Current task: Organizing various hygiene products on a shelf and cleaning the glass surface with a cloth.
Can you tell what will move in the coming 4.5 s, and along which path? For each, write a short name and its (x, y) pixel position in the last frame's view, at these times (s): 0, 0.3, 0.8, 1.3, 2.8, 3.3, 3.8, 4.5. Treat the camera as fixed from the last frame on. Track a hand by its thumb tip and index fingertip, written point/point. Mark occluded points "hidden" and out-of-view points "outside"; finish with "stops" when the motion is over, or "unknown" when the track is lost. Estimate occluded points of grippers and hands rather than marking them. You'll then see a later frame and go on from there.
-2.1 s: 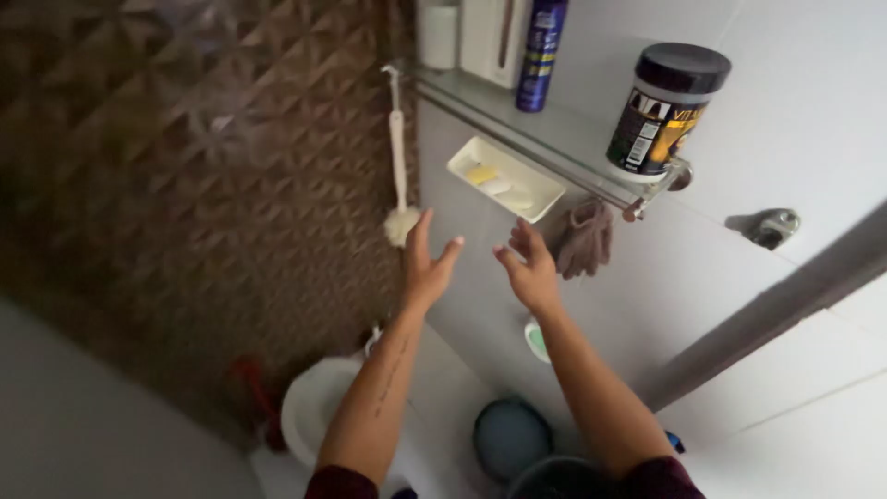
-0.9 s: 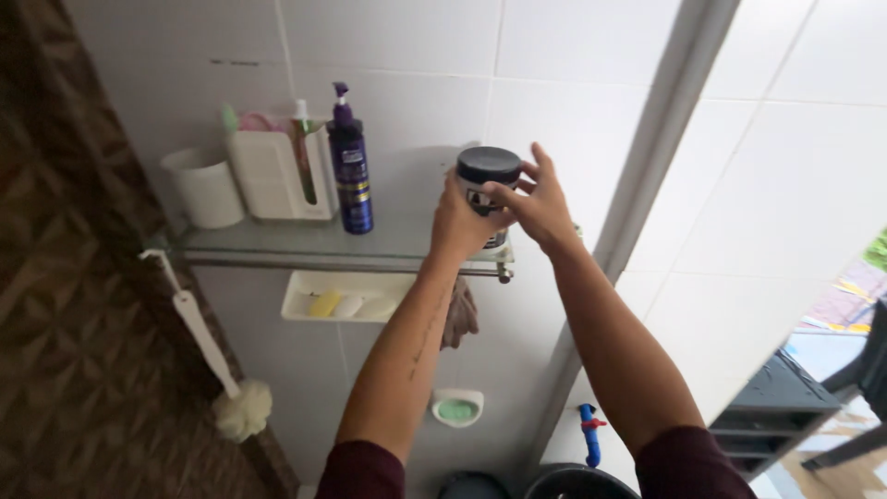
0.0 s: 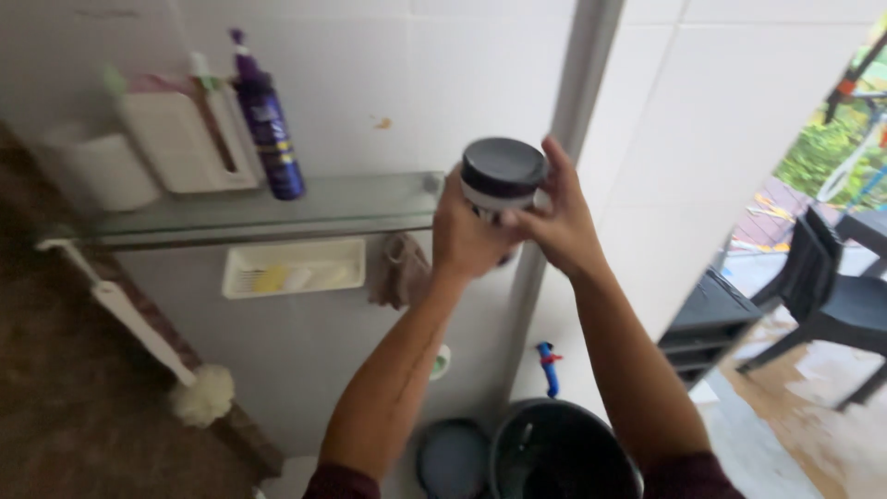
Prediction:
black-lidded jar: (500, 194) (623, 306) (805, 455) (879, 498) (865, 313) (783, 307) (747, 301) (722, 284)
left hand: (538, 223)/(480, 160) (655, 344)/(609, 268) outside/(802, 372) outside (843, 297)/(826, 301) (766, 296)/(755, 300) (733, 298)/(722, 300) (704, 286)/(692, 289)
right hand: (503, 215)/(547, 140) (621, 394)/(608, 319) (751, 486)/(766, 436) outside/(833, 478) (826, 338)/(840, 317) (768, 332)/(777, 305) (737, 321)/(741, 302) (713, 302)/(720, 286)

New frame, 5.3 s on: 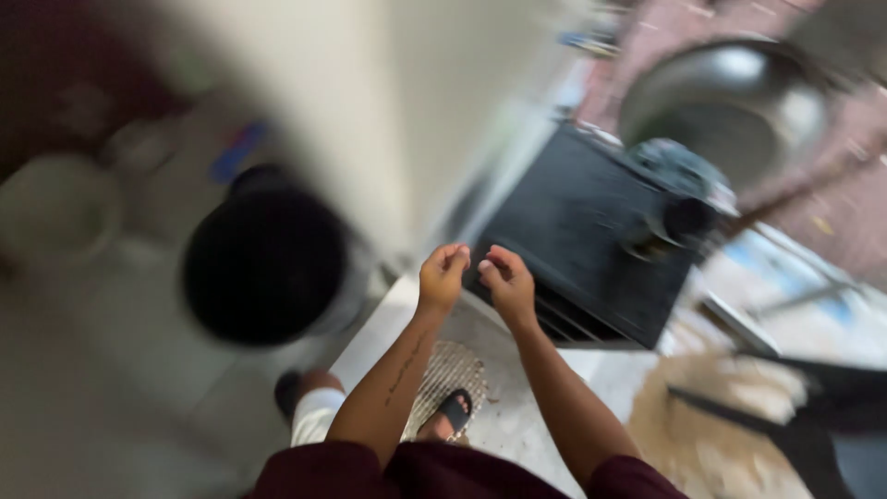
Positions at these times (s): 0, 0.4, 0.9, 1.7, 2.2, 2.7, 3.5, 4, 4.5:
left hand: (464, 250)/(466, 248) (154, 298)/(149, 292) outside outside outside outside outside outside outside/(69, 187)
right hand: (486, 263)/(492, 247) (242, 275)/(250, 244) outside outside outside outside outside outside outside/(0, 29)

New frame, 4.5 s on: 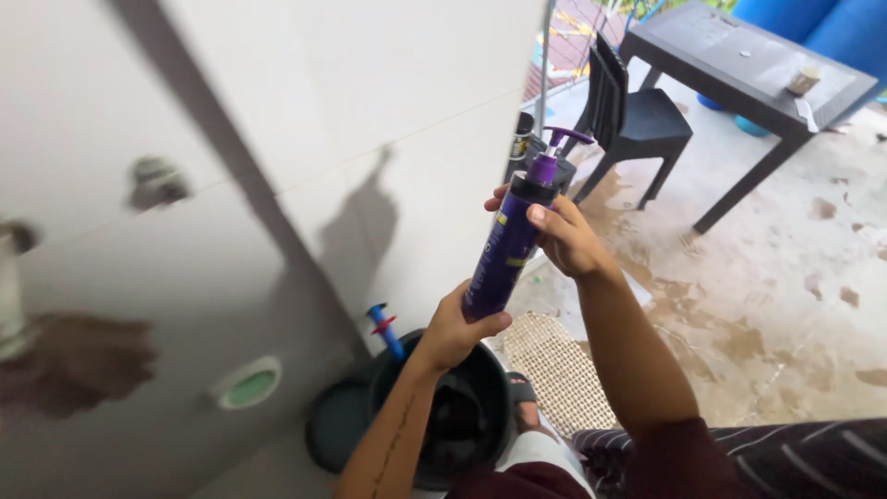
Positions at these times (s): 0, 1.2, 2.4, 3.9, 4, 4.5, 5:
purple pump bottle: (510, 243) (541, 136) (509, 148) hidden hidden hidden hidden
left hand: (508, 321)/(498, 291) (528, 171)/(514, 162) (510, 173)/(497, 164) (388, 264)/(350, 227) (329, 306)/(280, 268) outside outside
right hand: (534, 211)/(502, 192) (533, 136)/(542, 124) (501, 159)/(510, 141) (440, 214)/(464, 175) (375, 238)/(395, 191) outside outside

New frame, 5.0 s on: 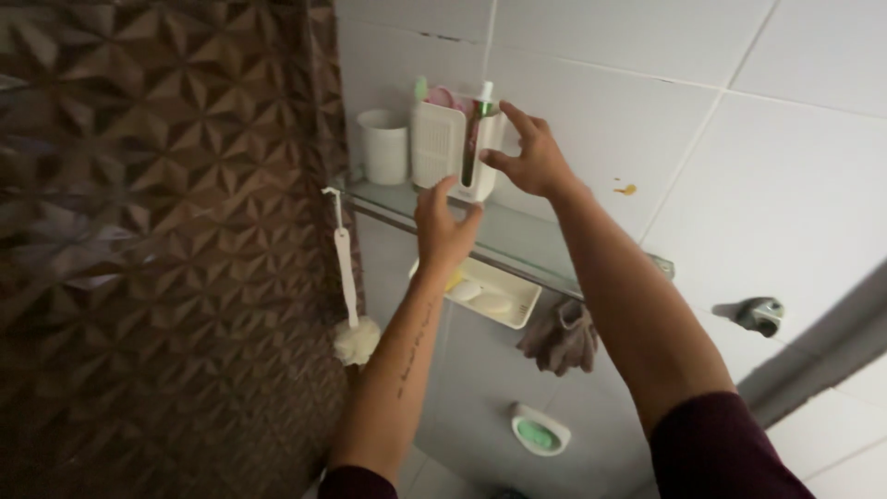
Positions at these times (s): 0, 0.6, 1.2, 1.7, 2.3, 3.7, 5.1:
white slotted toothbrush holder: (455, 147) (449, 159) (447, 177) (450, 279) (497, 458) outside outside
left hand: (478, 207)/(454, 176) (465, 200)/(408, 163) (453, 205)/(415, 163) (449, 340)/(414, 272) (471, 468)/(431, 440) outside outside
right hand: (485, 158)/(506, 102) (473, 149)/(503, 121) (481, 172)/(514, 144) (491, 315)/(522, 257) (543, 496)/(542, 435) outside outside

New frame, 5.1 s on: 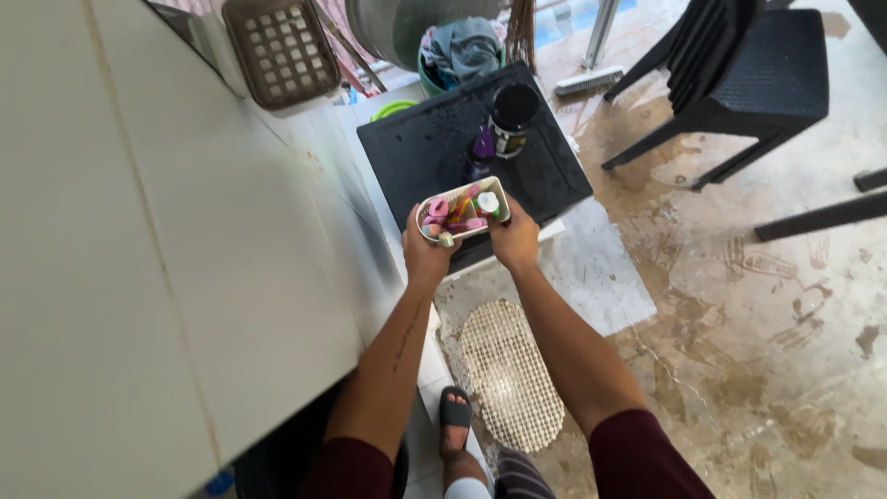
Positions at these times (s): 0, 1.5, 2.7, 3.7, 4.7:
left hand: (460, 241)/(418, 204) (437, 403)/(419, 330) unknown
right hand: (490, 214)/(498, 186) (472, 341)/(508, 302) unknown

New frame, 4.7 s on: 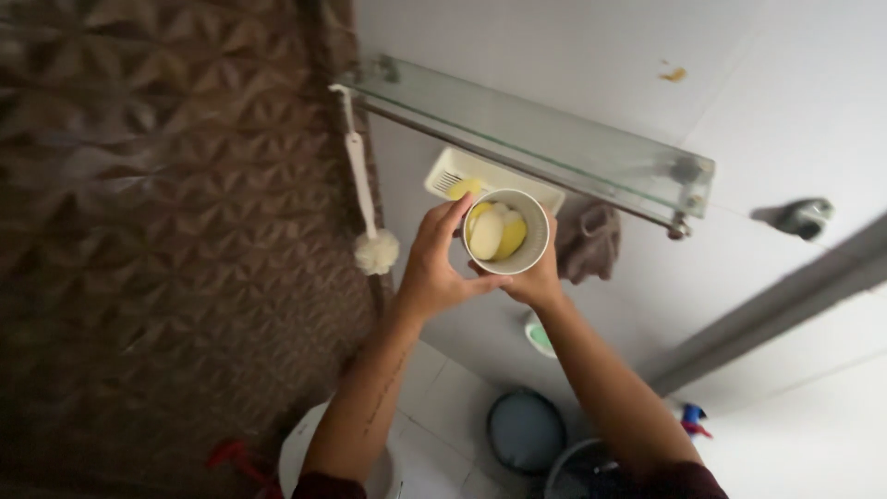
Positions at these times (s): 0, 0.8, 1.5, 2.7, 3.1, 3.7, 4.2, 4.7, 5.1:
white cup holding soap pieces: (504, 233) outside outside outside outside outside hidden hidden hidden
left hand: (507, 280)/(469, 194) outside/(817, 483) outside outside outside outside outside outside unknown
right hand: (472, 266)/(519, 202) outside outside outside outside outside outside outside unknown

